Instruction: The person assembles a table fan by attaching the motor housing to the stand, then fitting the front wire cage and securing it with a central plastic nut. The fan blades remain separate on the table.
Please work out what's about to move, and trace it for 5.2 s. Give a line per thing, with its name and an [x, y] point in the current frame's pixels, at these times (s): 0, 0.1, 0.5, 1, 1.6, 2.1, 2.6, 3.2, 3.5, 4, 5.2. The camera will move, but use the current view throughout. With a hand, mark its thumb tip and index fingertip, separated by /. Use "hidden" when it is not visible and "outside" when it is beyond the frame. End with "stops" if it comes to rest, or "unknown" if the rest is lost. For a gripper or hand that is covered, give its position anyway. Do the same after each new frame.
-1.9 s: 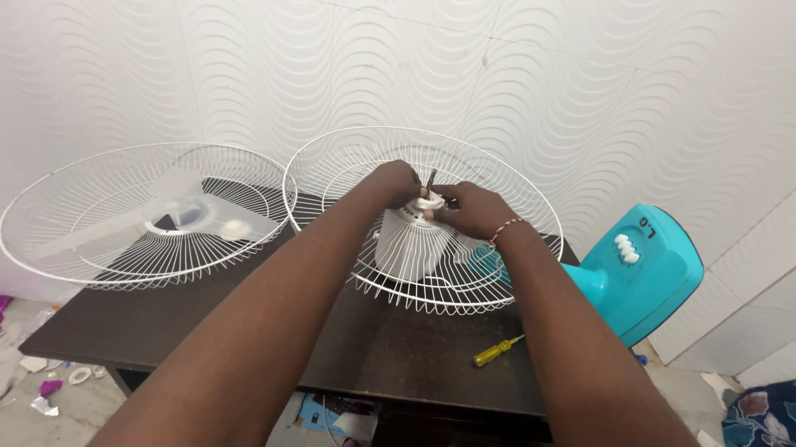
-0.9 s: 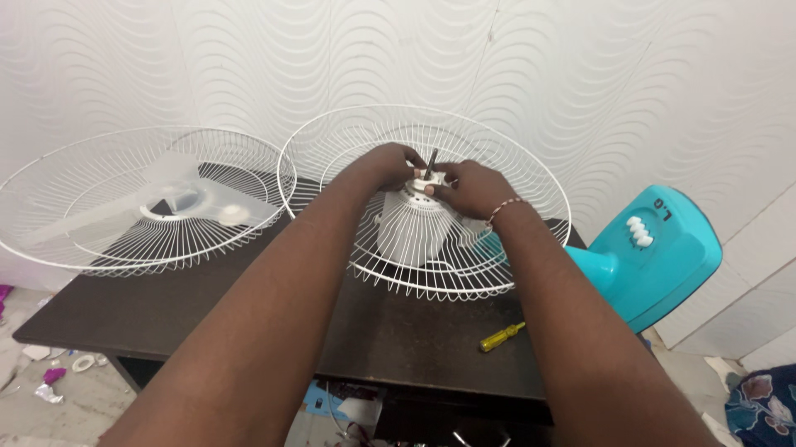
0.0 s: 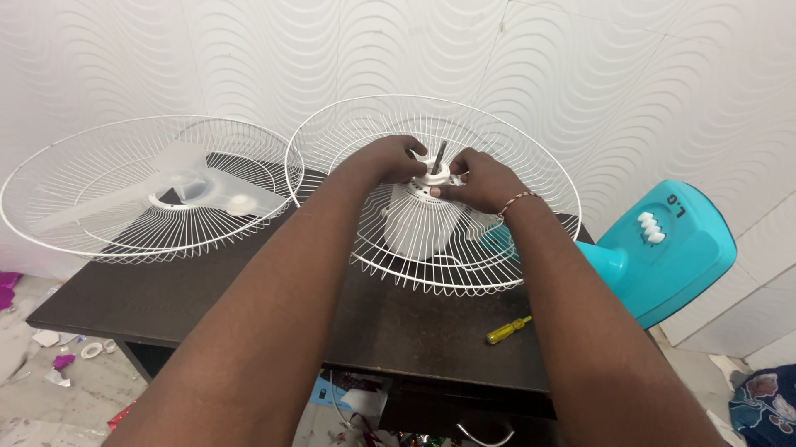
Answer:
right hand: [433, 197]/[456, 169] [432, 196]/[455, 162] [432, 183]/[444, 158] [443, 187]/[440, 157] [436, 189]/[443, 160] [434, 194]/[450, 165] [436, 195]/[455, 167] [436, 197]/[452, 168] [437, 197]/[451, 164] [437, 196]/[450, 168] [436, 197]/[453, 176]

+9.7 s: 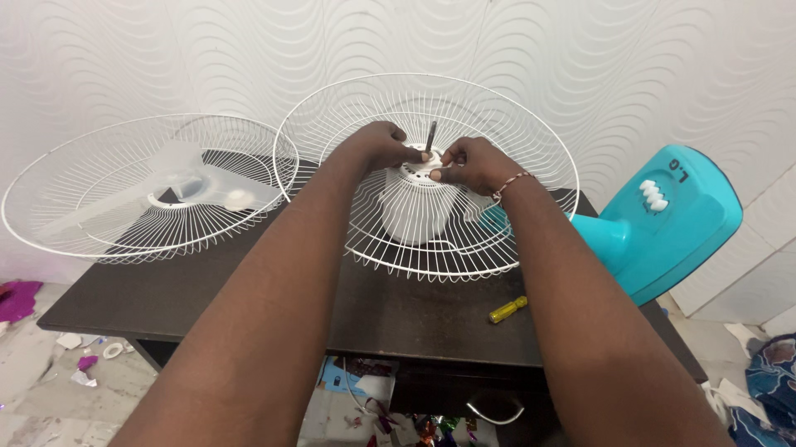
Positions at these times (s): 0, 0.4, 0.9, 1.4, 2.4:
right hand: [434, 182]/[447, 166] [434, 180]/[444, 170] [433, 180]/[434, 145] [435, 182]/[448, 163] [436, 180]/[444, 172]

